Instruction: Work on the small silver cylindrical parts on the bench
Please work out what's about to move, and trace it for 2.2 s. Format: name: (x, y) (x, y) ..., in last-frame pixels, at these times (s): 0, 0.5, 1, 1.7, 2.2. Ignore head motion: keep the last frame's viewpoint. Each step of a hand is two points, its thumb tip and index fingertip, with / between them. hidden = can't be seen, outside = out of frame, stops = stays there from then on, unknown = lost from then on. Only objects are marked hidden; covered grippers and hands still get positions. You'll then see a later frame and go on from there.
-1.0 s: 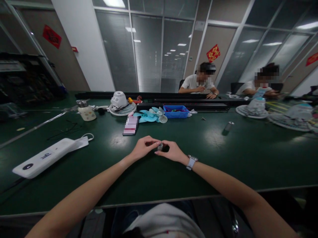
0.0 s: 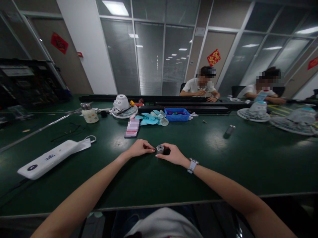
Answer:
small silver metal cylinder: (160, 150) (194, 128) stops
tiny dark screw: (155, 151) (153, 150) (153, 150) (173, 129) (194, 124)
left hand: (154, 151)/(155, 150) (149, 137)/(152, 140) stops
right hand: (157, 157)/(158, 149) (189, 129)/(191, 127) (182, 130)/(186, 123) (177, 133)/(173, 131) (197, 126)/(194, 123)

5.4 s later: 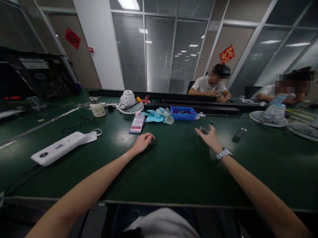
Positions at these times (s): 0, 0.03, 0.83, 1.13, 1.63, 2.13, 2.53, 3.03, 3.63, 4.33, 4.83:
small silver metal cylinder: (202, 130) (202, 130) (168, 136) (169, 137) (173, 133) (196, 129) (195, 129) (195, 129) (195, 129) (193, 130) (166, 149)
tiny dark screw: hidden hidden (169, 136) (169, 135) (161, 140) (159, 140) (159, 140) (181, 129) (195, 125) (182, 136) (169, 146)
left hand: (151, 136)/(155, 139) (152, 136)/(155, 139) (168, 138)/(169, 135) (167, 134)/(168, 134) (160, 141)/(161, 140) (155, 133)/(157, 134) (153, 131)/(154, 133) (152, 132)/(154, 134) (153, 132)/(154, 134) (153, 133)/(154, 134) (169, 149)/(171, 145)

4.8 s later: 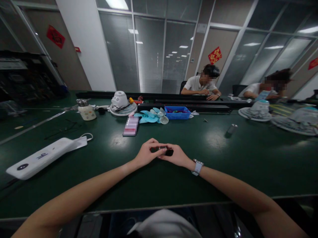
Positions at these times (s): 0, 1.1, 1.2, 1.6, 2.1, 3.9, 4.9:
small silver metal cylinder: (162, 150) (173, 138) (187, 126) (199, 129) stops
tiny dark screw: (164, 147) (151, 148) (151, 148) (151, 148) (148, 149) hidden hidden
left hand: (165, 150)/(167, 146) (149, 140)/(150, 136) (146, 136)/(148, 135) (140, 132)/(143, 136) (141, 133)/(143, 136) (142, 133)/(144, 136) (172, 158)/(171, 153)
right hand: (160, 158)/(159, 149) (170, 141)/(171, 135) (182, 131)/(184, 127) (191, 128)/(200, 122) (149, 150)/(149, 147) (243, 117)/(238, 125) (185, 138)/(191, 143)

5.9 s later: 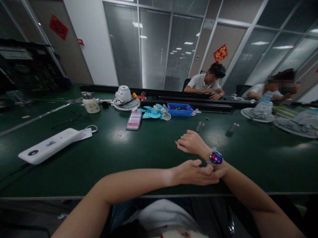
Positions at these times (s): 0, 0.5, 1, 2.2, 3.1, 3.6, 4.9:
small silver metal cylinder: (200, 127) (200, 127) (200, 127) (163, 138) (200, 126) stops
tiny dark screw: hidden hidden hidden (161, 131) (153, 140) (153, 141) (200, 121)
left hand: (212, 180)/(219, 176) (140, 126)/(139, 129) (138, 128)/(137, 128) (159, 132)/(160, 130) (148, 130)/(149, 131) stops
right hand: (177, 142)/(182, 145) (184, 133)/(189, 138) (193, 129)/(201, 122) (161, 144)/(162, 136) (196, 126)/(206, 120) (154, 142)/(153, 140) (202, 122)/(201, 121)

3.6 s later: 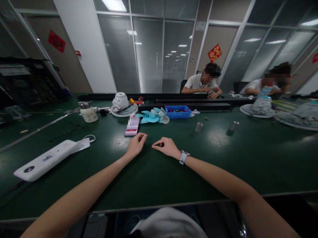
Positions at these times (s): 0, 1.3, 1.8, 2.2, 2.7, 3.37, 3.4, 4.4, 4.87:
small silver metal cylinder: (199, 127) (199, 127) (198, 127) (162, 147) (161, 148) (182, 126) (187, 124) (196, 128) (196, 128)
tiny dark screw: (152, 147) (199, 122) (181, 132) (162, 144) (161, 143) (151, 142) (151, 142) (149, 145) (185, 123)
left hand: (146, 136)/(147, 137) (148, 137)/(148, 137) (148, 139)/(148, 138) (158, 145)/(160, 139) (159, 142)/(161, 140) (151, 141)/(151, 140) (151, 140)/(151, 139) (148, 135)/(144, 139) (148, 135)/(144, 139)
right hand: (153, 147)/(152, 146) (201, 123)/(200, 122) (194, 129)/(197, 127) (159, 154)/(159, 146) (158, 155)/(159, 149) (179, 129)/(180, 127) (183, 126)/(184, 125) (150, 145)/(151, 142) (185, 125)/(185, 124)

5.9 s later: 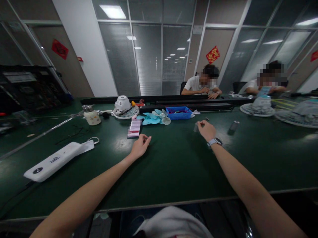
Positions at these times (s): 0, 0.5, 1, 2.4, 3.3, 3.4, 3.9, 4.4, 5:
small silver metal cylinder: (196, 128) (186, 128) (163, 149) (197, 127) (197, 127) (197, 127) (197, 127) (197, 127) (180, 133)
tiny dark screw: (198, 123) (184, 132) (164, 145) (154, 146) (165, 138) (180, 125) (197, 122) (196, 123) hidden
left hand: (151, 137)/(148, 139) (154, 139)/(151, 138) (163, 145)/(164, 144) (151, 140)/(152, 140) (149, 140)/(151, 140) (150, 141)/(151, 140) (152, 141)/(153, 141) (152, 141)/(153, 141) (157, 140)/(157, 138)
right hand: (199, 122)/(200, 125) (182, 130)/(184, 128) (161, 155)/(161, 150) (193, 128)/(201, 121) (169, 139)/(165, 138) (183, 127)/(179, 125) (200, 123)/(196, 122) (199, 123)/(197, 122) (178, 135)/(177, 129)

